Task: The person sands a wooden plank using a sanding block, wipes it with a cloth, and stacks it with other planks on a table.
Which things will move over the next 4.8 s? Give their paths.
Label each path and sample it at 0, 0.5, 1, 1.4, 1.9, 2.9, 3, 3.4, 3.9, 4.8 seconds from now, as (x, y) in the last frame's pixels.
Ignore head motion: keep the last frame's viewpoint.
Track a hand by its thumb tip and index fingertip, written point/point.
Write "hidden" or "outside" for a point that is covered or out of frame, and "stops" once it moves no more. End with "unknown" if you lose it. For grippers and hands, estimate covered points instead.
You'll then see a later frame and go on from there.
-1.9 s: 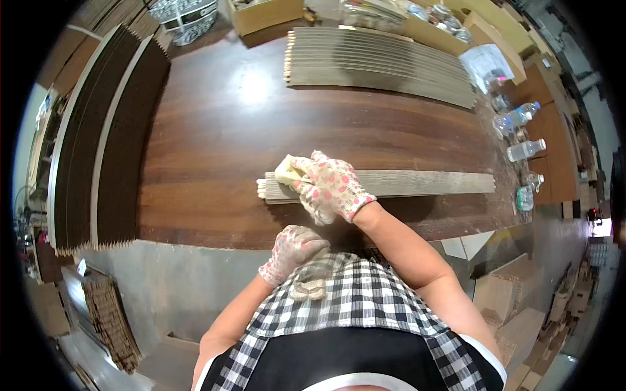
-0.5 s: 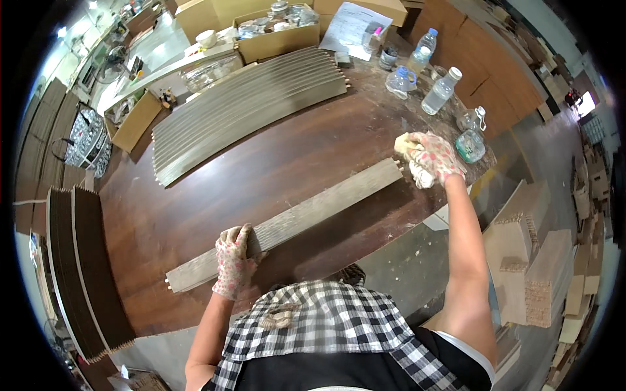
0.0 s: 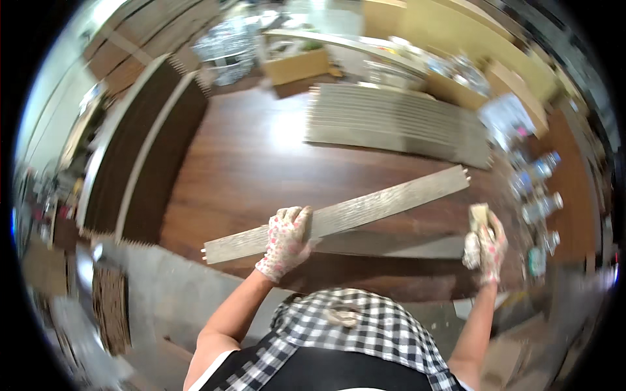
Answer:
yellow sanding block: (478, 216) (386, 190) (384, 193) (395, 197) (342, 207) (297, 248) (268, 244) (281, 244) (275, 257) (278, 254)
white cloth: (471, 250) (391, 229) (389, 228) (398, 233) (351, 247) (307, 283) (280, 276) (287, 279) (283, 287) (282, 286)
grey wooden plank with dowels: (342, 215) (140, 153) (142, 147) (134, 157) (128, 164) stops
left hand: (315, 241)/(309, 209) (148, 172)/(136, 164) (151, 155)/(142, 149) (152, 152)/(144, 148) (199, 196)/(198, 187) (243, 237)/(246, 231) (247, 234)/(249, 228) (248, 232)/(250, 226) (273, 234)/(276, 229) (275, 230)/(279, 225)
right hand: (482, 226)/(489, 214) (391, 199)/(396, 185) (389, 201)/(394, 187) (399, 206)/(402, 190) (348, 219)/(356, 199) (305, 265)/(306, 245) (275, 259)/(275, 243) (283, 261)/(290, 242) (278, 273)/(276, 256) (279, 274)/(283, 254)

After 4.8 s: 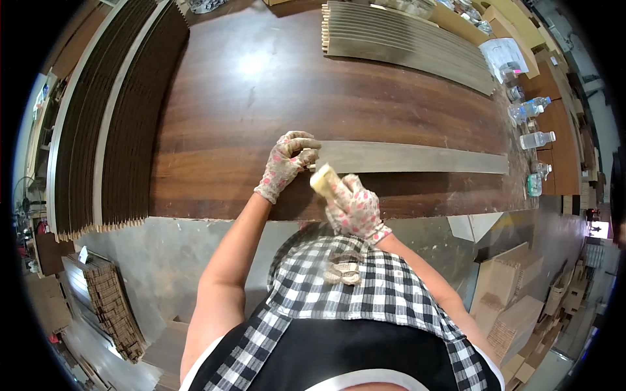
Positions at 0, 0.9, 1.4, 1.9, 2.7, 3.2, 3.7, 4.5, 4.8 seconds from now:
yellow sanding block: (324, 181) (421, 182) (465, 177) (491, 176) (514, 161) (525, 159) (499, 150) (449, 147) (522, 154)
white cloth: (335, 218) (415, 216) (455, 205) (486, 205) (516, 187) (523, 187) (504, 178) (459, 186) (520, 180)
grey wooden plank with dowels: (419, 158) (425, 159) (440, 159) (471, 165) (470, 172) (463, 170) (448, 170) (444, 165) (434, 164)
left hand: (315, 153)/(319, 147) (309, 151)/(313, 146) (303, 143)/(304, 137) (418, 180)/(421, 152) (413, 193)/(421, 159) (407, 186)/(417, 155) (392, 183)/(407, 152) (391, 183)/(409, 156) (386, 180)/(400, 158)
right hand: (330, 205)/(330, 180) (412, 196)/(419, 181) (460, 190)/(467, 182) (494, 190)/(501, 182) (519, 166)/(519, 159) (525, 166)/(527, 158) (501, 156)/(495, 151) (460, 157)/(457, 150) (518, 156)/(520, 151)

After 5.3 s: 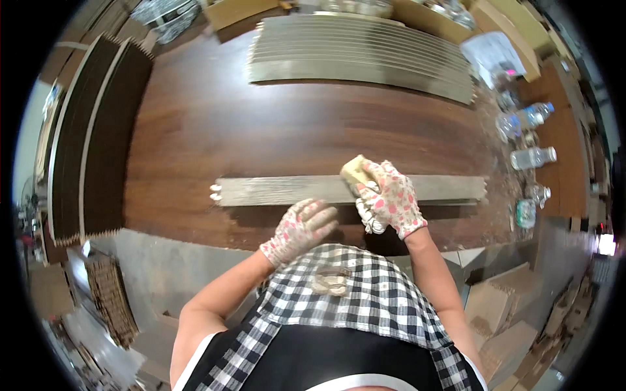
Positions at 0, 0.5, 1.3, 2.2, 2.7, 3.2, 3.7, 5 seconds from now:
yellow sanding block: (355, 171) (275, 165) (220, 207) (475, 160) (468, 128) (413, 111) (353, 109) (249, 205)
white cloth: (371, 217) (307, 198) (254, 224) (459, 184) (450, 164) (396, 161) (346, 159) (268, 242)
grey wooden plank with dowels: (347, 189) (346, 189) (348, 185) (357, 189) (354, 187) (114, 126) (86, 129) (69, 134)
left hand: (323, 231)/(334, 221) (324, 229)/(332, 211) (323, 224)/(322, 204) (242, 162)/(236, 149) (340, 204)/(351, 170) (125, 162)/(105, 149) (94, 145)/(82, 142) (186, 197)/(186, 186)
right hand: (362, 187)/(368, 163) (272, 173)/(278, 153) (233, 206)/(230, 194) (467, 168)/(480, 158) (471, 147)/(482, 134) (415, 134)/(428, 112) (356, 125)/(368, 105) (259, 222)/(257, 206)

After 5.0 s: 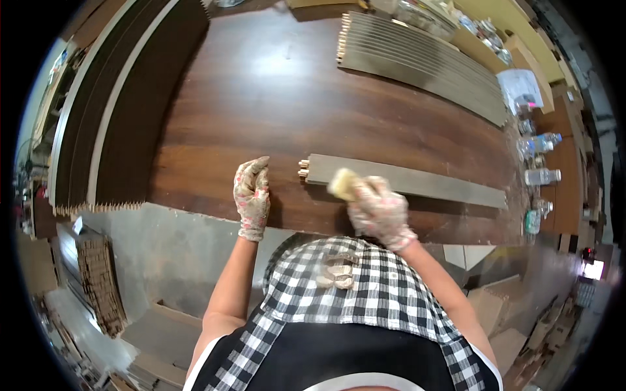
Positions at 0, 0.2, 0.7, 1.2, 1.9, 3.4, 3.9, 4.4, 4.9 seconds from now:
yellow sanding block: (342, 184) (313, 194) (503, 214) (414, 142) (527, 193) (459, 165) (500, 178) (505, 183) (410, 167)
white cloth: (360, 221) (331, 225) (487, 233) (414, 180) (511, 207) (454, 198) (498, 204) (500, 207) (419, 204)
grey wooden plank with dowels: (415, 183) (398, 185) (408, 187) (409, 188) (418, 189) (413, 187) (417, 188) (412, 186) (400, 182)
left hand: (265, 170)/(267, 159) (275, 167)/(279, 154) (339, 179)/(342, 160) (372, 200)/(372, 164) (357, 189)/(375, 165) (370, 198)/(383, 166) (366, 198)/(381, 165) (375, 199)/(389, 166) (367, 217)/(375, 207)
right hand: (351, 201)/(352, 185) (322, 207)/(320, 193) (500, 217)/(504, 213) (417, 157)/(420, 152) (523, 196)/(531, 195) (460, 176)/(462, 164) (500, 182)/(503, 178) (505, 188)/(508, 186) (414, 179)/(419, 162)

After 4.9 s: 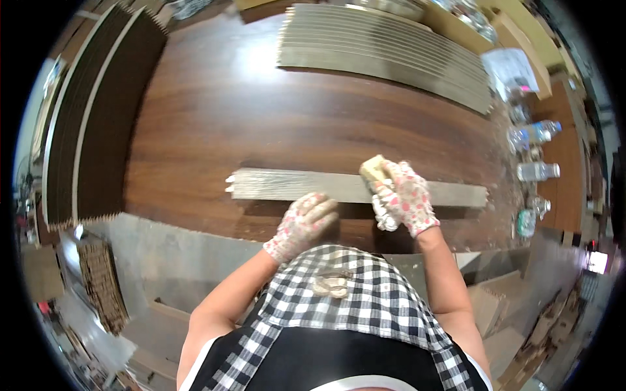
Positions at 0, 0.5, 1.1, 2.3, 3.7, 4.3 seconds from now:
yellow sanding block: (374, 170) (313, 162) (452, 134) (328, 105) (232, 193) (268, 198)
white cloth: (384, 212) (342, 199) (447, 179) (334, 153) hidden (286, 234)
grey wooden plank with dowels: (362, 188) (364, 184) (340, 189) (86, 109) (79, 113) (79, 113)
left hand: (326, 227)/(334, 216) (334, 223)/(344, 214) (339, 198)/(344, 172) (88, 127)/(80, 126) (215, 175)/(214, 169) (234, 165)/(237, 155)
right hand: (378, 184)/(385, 165) (320, 174)/(321, 151) (457, 149)/(463, 131) (335, 119)/(342, 98) (244, 200)/(241, 192) (278, 214)/(270, 194)

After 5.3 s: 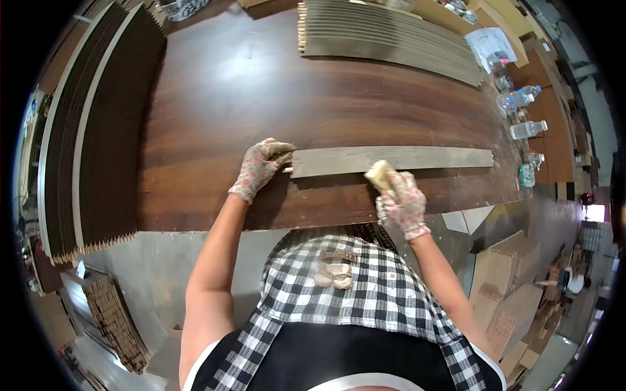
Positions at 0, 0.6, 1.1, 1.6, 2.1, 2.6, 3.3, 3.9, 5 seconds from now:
yellow sanding block: (379, 175) (419, 169) (468, 170) (461, 132) (515, 152) (431, 130) (417, 137) (494, 156) (359, 151)
white cloth: (385, 211) (425, 205) (468, 199) (459, 162) (502, 171) (433, 166) (427, 175) (497, 180) (397, 177)
grey wooden plank with dowels: (397, 157) (452, 154) (472, 159) (488, 163) (483, 156) (469, 163) (430, 167) (438, 165) (386, 166)
left hand: (289, 155)/(291, 149) (352, 149)/(353, 140) (344, 161)/(343, 155) (397, 194)/(407, 159) (388, 179)/(405, 157) (397, 193)/(410, 167) (399, 198)/(410, 185) (390, 198)/(403, 186) (379, 210)/(390, 200)
right hand: (384, 190)/(388, 173) (432, 185)/(438, 174) (468, 186)/(476, 171) (473, 135)/(462, 139) (513, 158)/(520, 154) (440, 143)/(442, 137) (425, 155)/(432, 133) (498, 160)/(496, 157) (375, 160)/(366, 139)

